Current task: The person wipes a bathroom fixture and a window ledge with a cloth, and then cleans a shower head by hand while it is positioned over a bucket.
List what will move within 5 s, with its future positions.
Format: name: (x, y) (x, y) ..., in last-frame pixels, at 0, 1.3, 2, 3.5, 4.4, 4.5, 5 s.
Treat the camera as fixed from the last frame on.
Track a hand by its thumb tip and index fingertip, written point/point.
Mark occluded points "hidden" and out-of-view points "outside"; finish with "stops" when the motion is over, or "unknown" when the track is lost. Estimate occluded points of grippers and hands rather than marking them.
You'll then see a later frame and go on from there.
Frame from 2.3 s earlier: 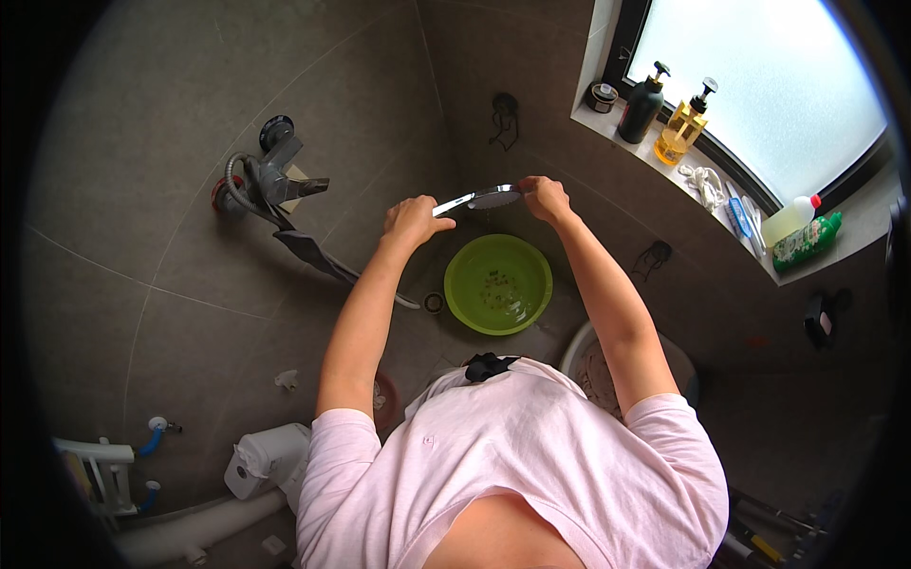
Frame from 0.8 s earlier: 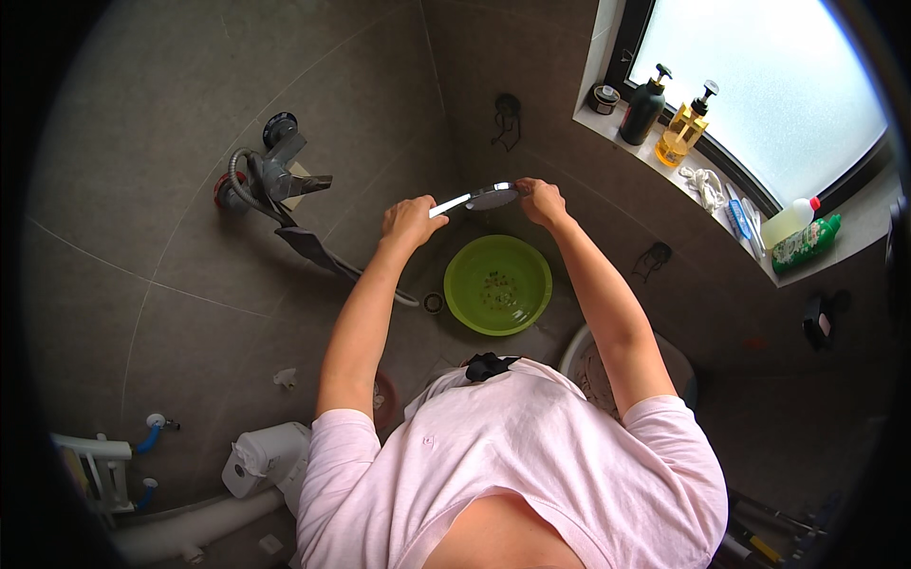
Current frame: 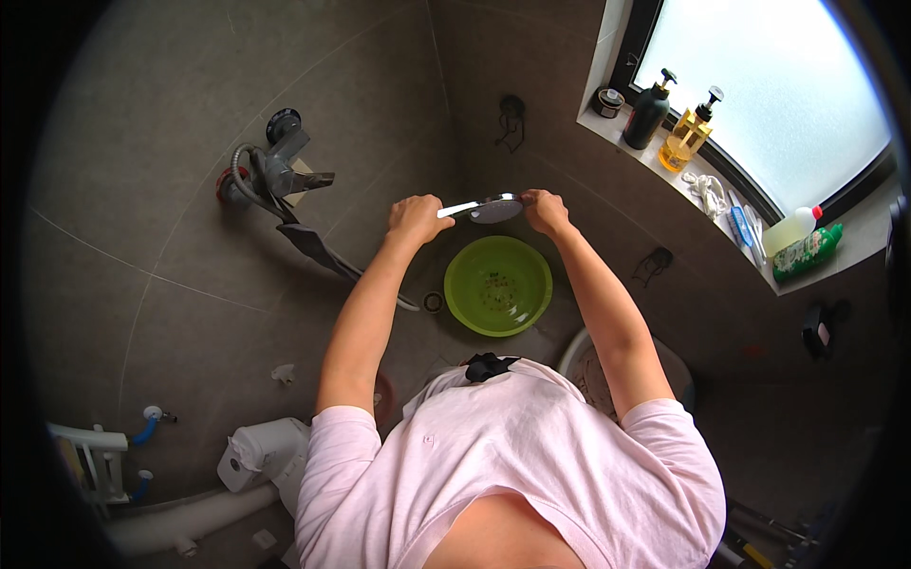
chrome handheld shower head: (494, 209) (491, 208) (466, 168) (464, 157) (451, 155) stops
left hand: (449, 222)/(435, 216) (446, 224)/(435, 216) (441, 223)/(442, 230) (474, 191)/(460, 197) (460, 181)/(460, 194) (459, 182)/(459, 195) (450, 181)/(452, 195)
right hand: (529, 207)/(520, 195) (534, 211)/(522, 203) (496, 220)/(498, 210) (473, 214)/(474, 215) (474, 205)/(476, 211) stops

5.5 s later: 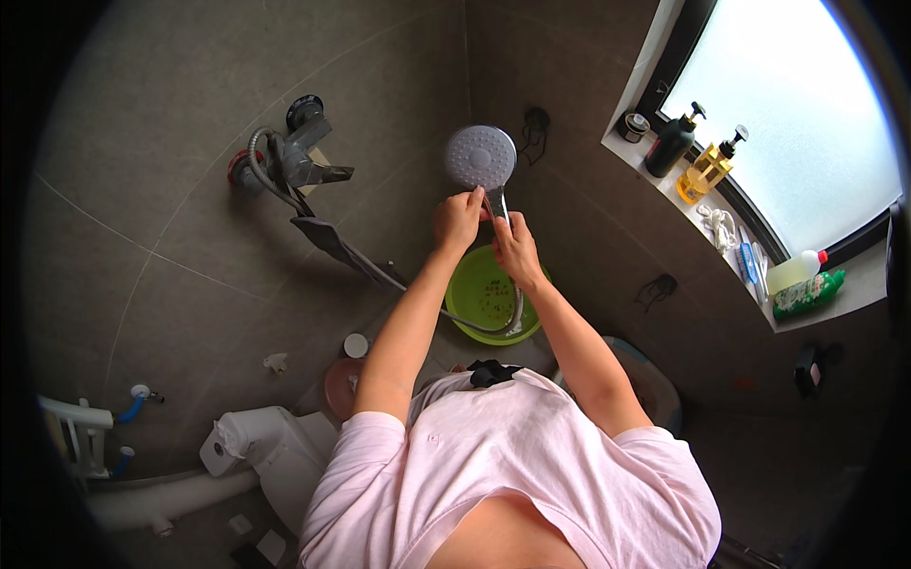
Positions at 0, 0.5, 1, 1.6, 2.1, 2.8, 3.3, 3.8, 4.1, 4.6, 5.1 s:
chrome handheld shower head: (481, 161) (479, 159) (474, 157) (473, 159) (475, 162) (463, 164) (467, 159) (474, 158) (484, 155) (478, 152) (467, 158)
left hand: (479, 190)/(478, 207) (471, 190)/(495, 199) (482, 186)/(496, 196) (488, 184)/(492, 198) (500, 184)/(497, 197) (479, 190)/(473, 212) (477, 191)/(475, 206) (477, 188)/(485, 206) (476, 187)/(498, 192) (474, 186)/(503, 192) (483, 186)/(492, 200)
right hand: (499, 217)/(497, 222) (499, 219)/(495, 229) (490, 218)/(488, 220) (488, 222)/(492, 218) (490, 225)/(497, 222) (483, 227)/(495, 227) (491, 222)/(496, 226) (496, 220)/(496, 224) (499, 218)/(500, 223) (492, 222)/(494, 229) (483, 227)/(489, 224)

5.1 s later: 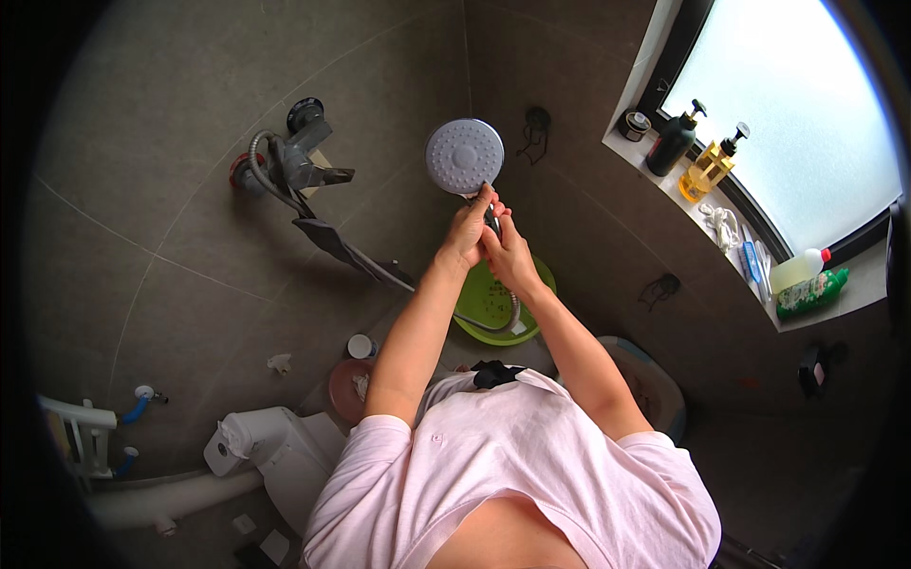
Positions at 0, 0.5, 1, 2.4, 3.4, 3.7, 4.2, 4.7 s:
chrome handheld shower head: (467, 159) (469, 159) (466, 163) (488, 160) (477, 158) stops
left hand: (483, 187)/(493, 201) (491, 184)/(497, 196) (492, 187)/(492, 198) (479, 192)/(500, 198) (481, 190)/(503, 202) (486, 187)/(506, 200) (458, 175)/(469, 182) (447, 166)/(462, 175)

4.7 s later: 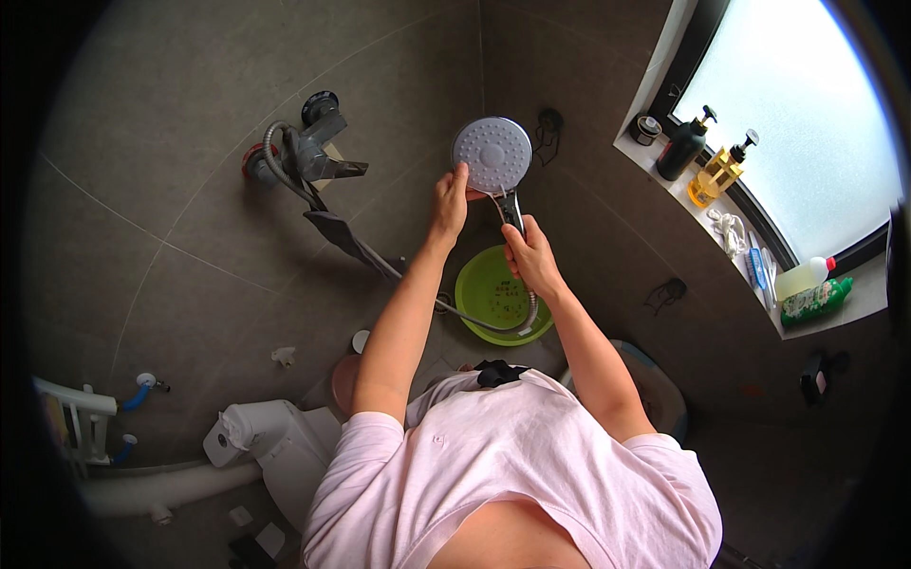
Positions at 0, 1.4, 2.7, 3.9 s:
chrome handheld shower head: (492, 159) (476, 181) (487, 168) (483, 170)
left hand: (461, 163)/(475, 173) (449, 139)/(456, 143) (504, 202)/(438, 164) (486, 209)/(438, 166)

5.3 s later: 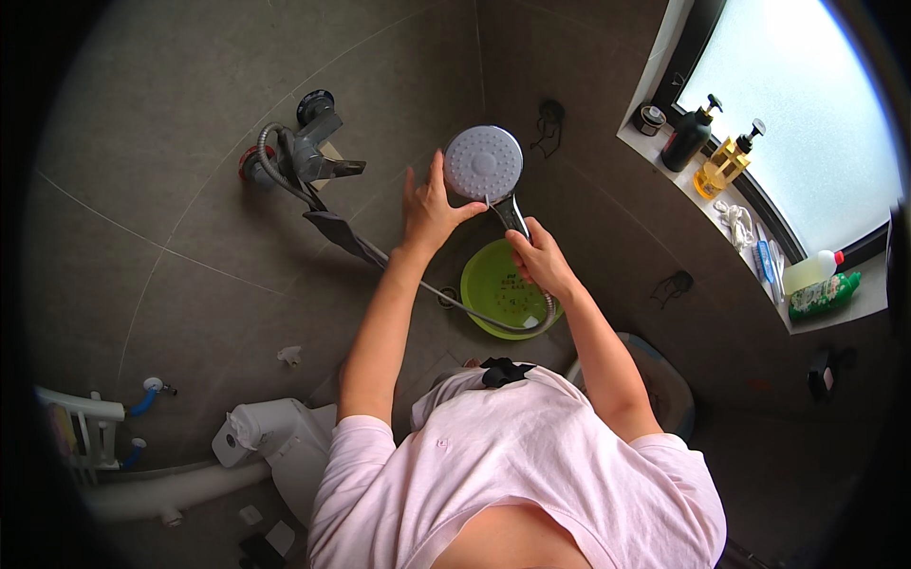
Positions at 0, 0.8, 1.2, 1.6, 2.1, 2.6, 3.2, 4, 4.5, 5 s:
left hand: (483, 206)/(436, 150) (486, 218)/(442, 138) (493, 214)/(438, 136) (496, 204)/(433, 136) (501, 199)/(433, 136) (503, 200)/(428, 136) (512, 194)/(423, 147) (492, 195)/(434, 138) (490, 201)/(430, 143) (496, 210)/(434, 140)
right hand: (509, 233)/(516, 241) (510, 242)/(517, 246) (505, 241)/(516, 248) (497, 240)/(512, 245) (495, 238)/(513, 241) (495, 239)/(512, 242) (490, 238)/(503, 245) (496, 231)/(505, 240) (500, 231)/(511, 242) (506, 237)/(514, 247)

